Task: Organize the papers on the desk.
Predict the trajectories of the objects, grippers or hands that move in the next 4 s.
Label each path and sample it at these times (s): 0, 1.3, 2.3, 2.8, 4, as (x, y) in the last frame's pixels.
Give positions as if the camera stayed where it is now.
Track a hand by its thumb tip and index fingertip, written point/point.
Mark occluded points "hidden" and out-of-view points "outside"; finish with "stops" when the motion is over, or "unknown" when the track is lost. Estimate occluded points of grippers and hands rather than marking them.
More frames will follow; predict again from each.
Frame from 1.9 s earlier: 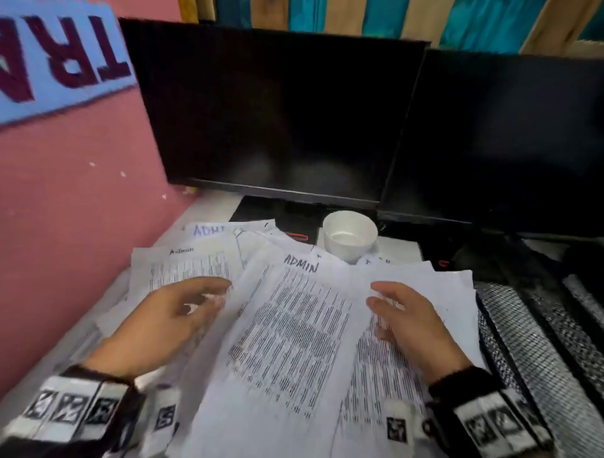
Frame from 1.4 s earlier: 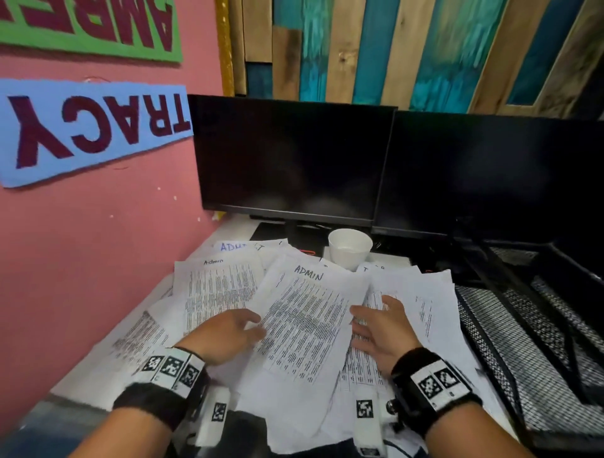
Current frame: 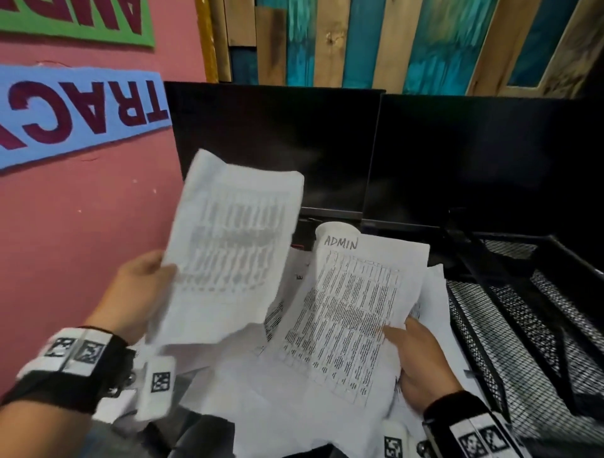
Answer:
printed table sheet: (231, 250) (322, 335) (364, 347) (402, 276) hidden
printed sheet headed Admin: hidden (219, 303) (287, 305) (325, 330) (267, 323)
left hand: (171, 268)/(186, 268) (182, 322)/(149, 286) (225, 313)/(239, 276) (280, 331)/(272, 288) (221, 334)/(229, 332)
right hand: (384, 332)/(376, 313) (372, 342)/(359, 320) (380, 341)/(365, 327) (378, 344)/(367, 318) (464, 287)/(454, 288)

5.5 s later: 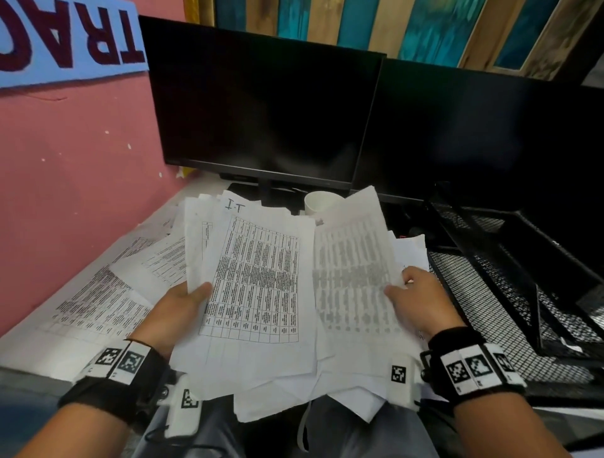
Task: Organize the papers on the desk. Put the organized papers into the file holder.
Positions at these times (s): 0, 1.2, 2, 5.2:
paper stack topped by Task list sheet: (357, 279) (275, 305) (323, 180) (532, 265)
left hand: (208, 281)/(211, 301) (236, 288)/(238, 286) (271, 201)/(271, 173) unknown
right hand: (387, 288)/(396, 294) (325, 298)/(315, 283) (386, 207)/(405, 169) outside

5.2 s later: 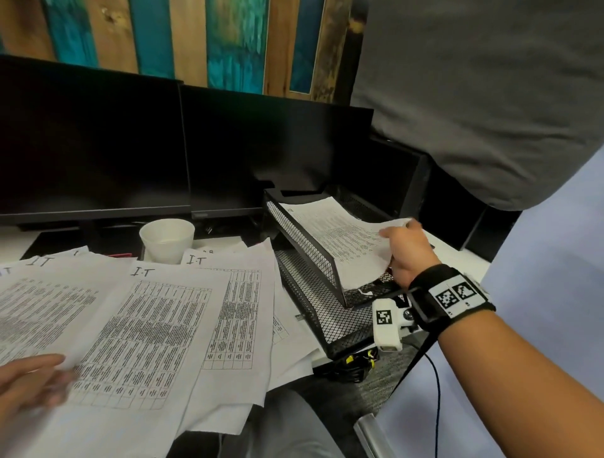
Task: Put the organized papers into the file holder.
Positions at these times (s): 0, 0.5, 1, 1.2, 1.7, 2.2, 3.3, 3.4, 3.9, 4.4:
paper stack topped by Task list sheet: (342, 241) (310, 238) stops
printed sheet headed IT: (142, 340) (142, 340) (132, 348) (138, 341) (211, 302) hidden hidden hidden hidden hidden
printed sheet headed I.T: hidden hidden hidden hidden (128, 332) (193, 341) (192, 325) (196, 320) (222, 271) (202, 272)
printed table sheets: hidden hidden hidden hidden hidden hidden outside (2, 294) (148, 333) (107, 316)
right hand: (382, 234)/(393, 221) (224, 280)/(233, 263) (190, 324)/(191, 321) (195, 313)/(204, 327) (263, 283)/(255, 280) (249, 318)/(245, 304) (246, 309)/(228, 299) (240, 311)/(223, 298) (212, 296)/(207, 291) (193, 312)/(183, 290)

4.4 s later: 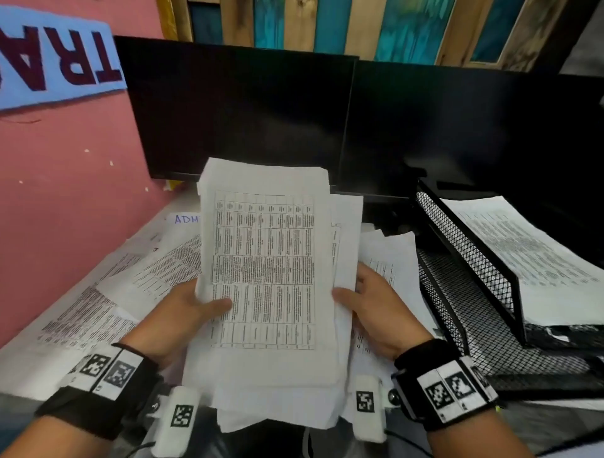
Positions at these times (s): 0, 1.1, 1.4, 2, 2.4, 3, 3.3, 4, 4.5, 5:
printed table sheets: (267, 274) (245, 283) (224, 270) hidden hidden hidden hidden hidden hidden hidden
printed sheet headed IT: (389, 264) (396, 230) (318, 251) (258, 288) (236, 286) (228, 284) (233, 282) (219, 277) (219, 276) (195, 254)
printed sheet headed HR: hidden hidden hidden (368, 269) (368, 269) (327, 295) (355, 274) (359, 260) (329, 209) (273, 283)
left hand: (228, 303)/(232, 295) (203, 297)/(215, 291) (211, 298)/(222, 291) (219, 296)/(218, 290) (197, 298)/(199, 300) (190, 296)/(196, 293) (194, 298)/(201, 294) (182, 294)/(188, 289) (216, 285)/(218, 280) (205, 271)/(222, 281)
right hand: (335, 292)/(328, 268) (428, 233)/(420, 214) (368, 248)/(358, 229) (321, 266)/(328, 260) (321, 300)/(333, 279) (358, 280)/(355, 284) (408, 267)/(402, 255) (410, 246)/(407, 248) (391, 216)/(387, 210) (327, 275)/(324, 267)

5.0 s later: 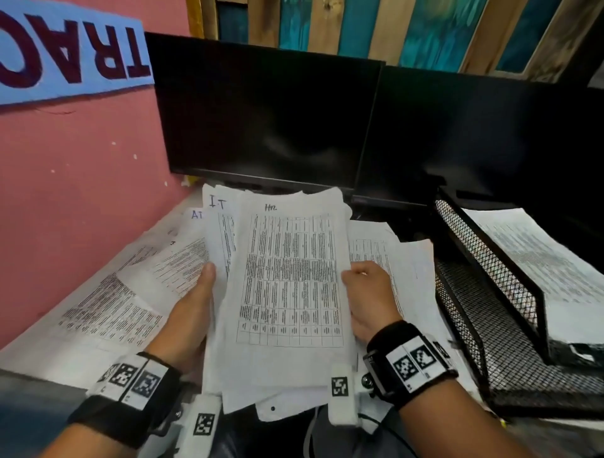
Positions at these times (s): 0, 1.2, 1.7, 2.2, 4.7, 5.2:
printed sheet headed IT: (219, 250) (201, 253) (208, 236) (207, 194) hidden hidden
printed sheet headed HR: (291, 283) (265, 290) (258, 274) hidden hidden hidden
paper stack topped by Task List sheet: hidden (372, 275) (353, 232) (290, 270) hidden hidden
left hand: (226, 268)/(242, 278) (216, 295)/(221, 278) (222, 280)/(232, 265) (252, 270)/(253, 253) unknown
right hand: (342, 279)/(340, 270) (412, 262)/(414, 267) (395, 245)/(385, 231) (343, 261)/(332, 242) unknown

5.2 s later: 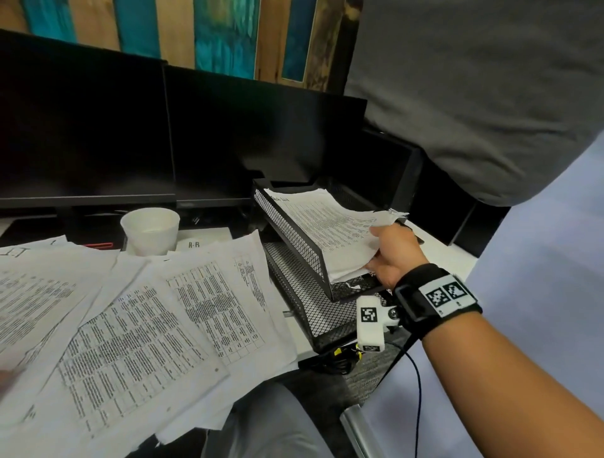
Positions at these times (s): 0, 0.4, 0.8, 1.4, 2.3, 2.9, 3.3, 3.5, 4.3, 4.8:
printed sheet headed IT: (215, 312) (215, 312) (216, 311) (206, 271) (121, 344) (132, 346) (157, 410) (219, 361) hidden hidden
printed sheet headed IT: hidden hidden outside outside outside (43, 269) (143, 321) (161, 321) (152, 326) hidden
printed sheet headed IT: hidden hidden hidden hidden hidden hidden outside outside outside (120, 310)

